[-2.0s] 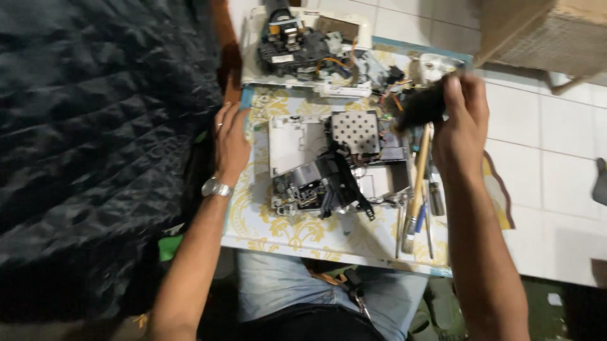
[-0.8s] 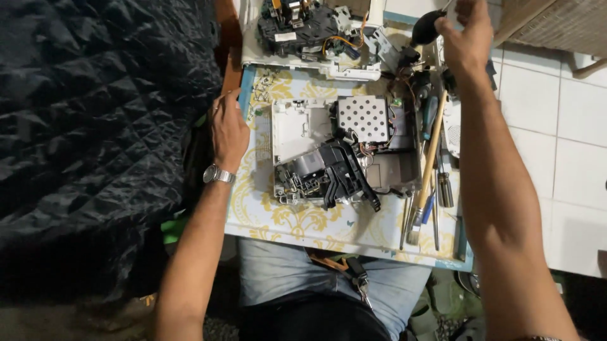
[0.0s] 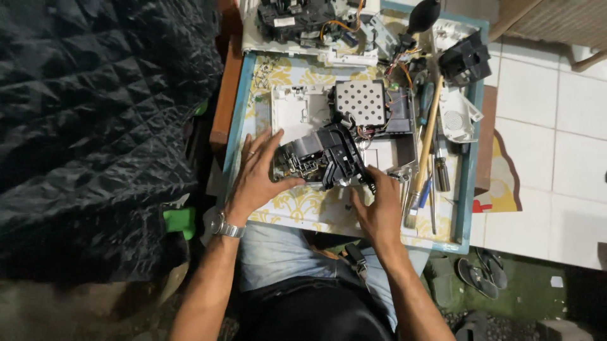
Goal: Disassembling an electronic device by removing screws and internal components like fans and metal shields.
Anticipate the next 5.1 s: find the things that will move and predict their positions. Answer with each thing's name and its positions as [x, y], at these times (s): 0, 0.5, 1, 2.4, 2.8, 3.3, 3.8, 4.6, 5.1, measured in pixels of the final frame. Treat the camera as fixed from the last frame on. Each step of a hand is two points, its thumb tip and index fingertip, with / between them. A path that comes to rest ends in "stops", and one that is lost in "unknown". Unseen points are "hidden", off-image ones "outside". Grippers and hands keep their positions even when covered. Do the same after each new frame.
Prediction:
black plastic fan and duct assembly: [324, 158] [328, 157] [322, 149] [343, 161] [341, 161] [338, 158] [337, 151] stops
long teal-handled screwdriver: [424, 123] [424, 123] [424, 123] [424, 123] [442, 122] [590, 164] [547, 122] [538, 105] [534, 103]
small green circuit board: hidden hidden [343, 144] [367, 154] [366, 155] [360, 151] [357, 143] stops
left hand: [302, 182]/[282, 129] [301, 175]/[296, 140] [339, 161]/[315, 117] [358, 172]/[350, 124] [355, 174]/[352, 129] [353, 169]/[348, 121] [350, 161]/[344, 129] stops
right hand: [352, 190]/[366, 169] [364, 182]/[370, 171] [340, 194]/[344, 183] [411, 192]/[414, 188] [434, 182]/[433, 184] outside/[583, 148] outside outside outside

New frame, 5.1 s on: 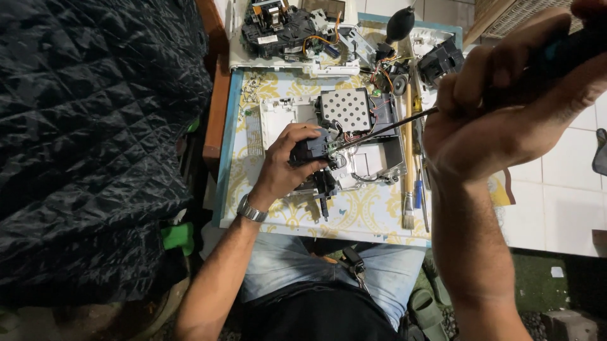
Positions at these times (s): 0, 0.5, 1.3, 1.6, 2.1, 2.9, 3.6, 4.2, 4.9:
black plastic fan and duct assembly: [315, 157] [312, 154] [302, 151] [300, 148] [299, 149] [303, 146] [304, 145] [305, 145] [314, 151]
long teal-handled screwdriver: [469, 99] [427, 72] [389, 57] [374, 48] [365, 46] [369, 42] [375, 43] [410, 42] [359, 114]
small green circuit board: [332, 150] [329, 145] [317, 140] [315, 137] [313, 138] [318, 135] [319, 133] [322, 132] [331, 139]
left hand: [327, 168]/[317, 137] [322, 164]/[312, 132] [314, 158]/[300, 128] [312, 158]/[297, 127] [309, 156]/[294, 125] [315, 155]/[301, 126] [317, 152]/[303, 122] [316, 152]/[304, 119] [325, 156]/[316, 125]
right hand: [604, 74]/[570, 16] [531, 12]/outside outside outside/[412, 2] outside [368, 14]/outside [376, 35]/outside [408, 46]/outside [340, 141]/[350, 141]

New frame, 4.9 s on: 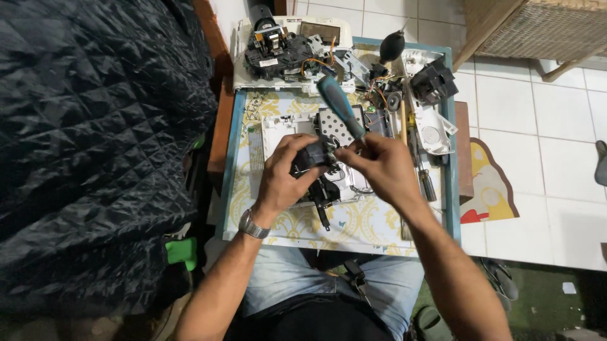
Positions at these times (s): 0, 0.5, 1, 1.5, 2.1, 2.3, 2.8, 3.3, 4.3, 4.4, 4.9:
black plastic fan and duct assembly: [315, 165] [313, 165] [310, 168] [304, 185] [293, 214] [279, 205] [277, 202] [319, 189] [328, 190] [328, 188] [329, 196]
long teal-handled screwdriver: [355, 129] [345, 125] [338, 130] [327, 155] [250, 111] [237, 109] [259, 93] [443, 122] [414, 142] stops
small green circuit board: [331, 152] [329, 151] [327, 153] [321, 179] [314, 209] [298, 199] [296, 195] [339, 184] [348, 186] [349, 187] [350, 202]
left hand: [326, 169]/[316, 139] [322, 164]/[316, 135] [323, 173]/[313, 141] [317, 187]/[314, 152] [303, 226]/[305, 187] [289, 218]/[288, 181] [288, 213]/[284, 174] [330, 205]/[327, 164] [340, 203]/[340, 165] [338, 203]/[340, 162] [335, 217]/[348, 174]
right hand: [339, 154]/[349, 154] [333, 150]/[340, 158] [333, 157]/[336, 160] [338, 166]/[339, 170] [264, 130]/[265, 125] [251, 124]/[252, 123] [274, 104]/[277, 106] [437, 132]/[436, 131] [387, 169]/[386, 157] [368, 196]/[362, 175] [358, 205]/[355, 196]

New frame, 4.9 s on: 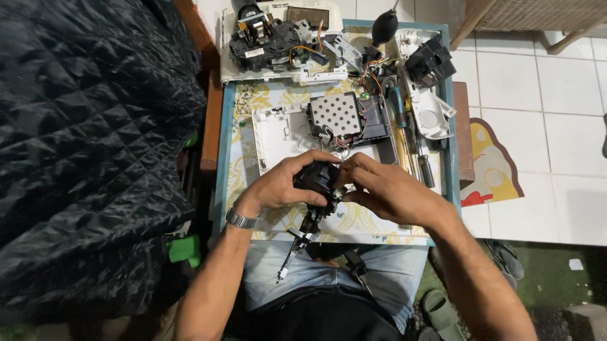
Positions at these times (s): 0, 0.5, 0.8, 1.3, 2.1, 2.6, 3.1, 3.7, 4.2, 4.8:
black plastic fan and duct assembly: [318, 187] [319, 199] [321, 201] [324, 203] [328, 202] [327, 207] [325, 204] [312, 190] [304, 176] [309, 186]
small green circuit board: [339, 192] [342, 205] [344, 207] [343, 214] [353, 212] [355, 205] [348, 202] [387, 167] [365, 179] [366, 180]
left hand: [324, 207]/[336, 164] [326, 215]/[346, 179] [327, 218]/[348, 182] [321, 224]/[343, 183] [330, 222]/[352, 176] [340, 214]/[351, 196] [348, 216]/[349, 193] [331, 199]/[329, 178] [313, 163]/[308, 144] [309, 143]/[299, 143]
right hand: [346, 195]/[343, 186] [347, 209]/[347, 202] [349, 214]/[353, 204] [357, 218]/[352, 201] [366, 220]/[362, 209] [361, 205]/[354, 205] [356, 201]/[349, 204] [398, 164]/[386, 153] [368, 186]/[367, 168] [363, 191]/[370, 174]

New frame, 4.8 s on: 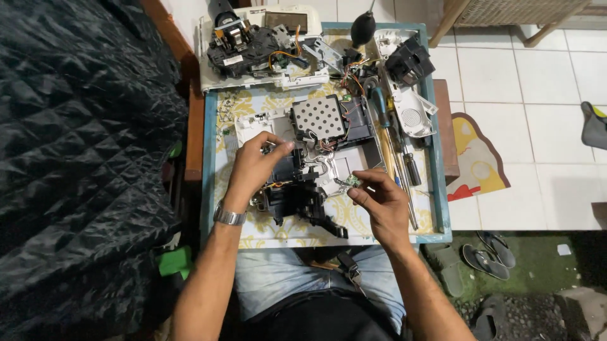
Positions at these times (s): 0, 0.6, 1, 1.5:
black plastic fan and duct assembly: [296, 189] [308, 187] [322, 194] [322, 194]
small green circuit board: [352, 180] [351, 173] [331, 169] [323, 158]
left hand: [292, 147]/[283, 147] [296, 145]/[283, 148] [320, 166]/[324, 154] [315, 162]/[320, 152]
right hand: [350, 191]/[355, 174] [345, 182]/[352, 165] [333, 179]/[337, 162] [387, 171]/[392, 161]

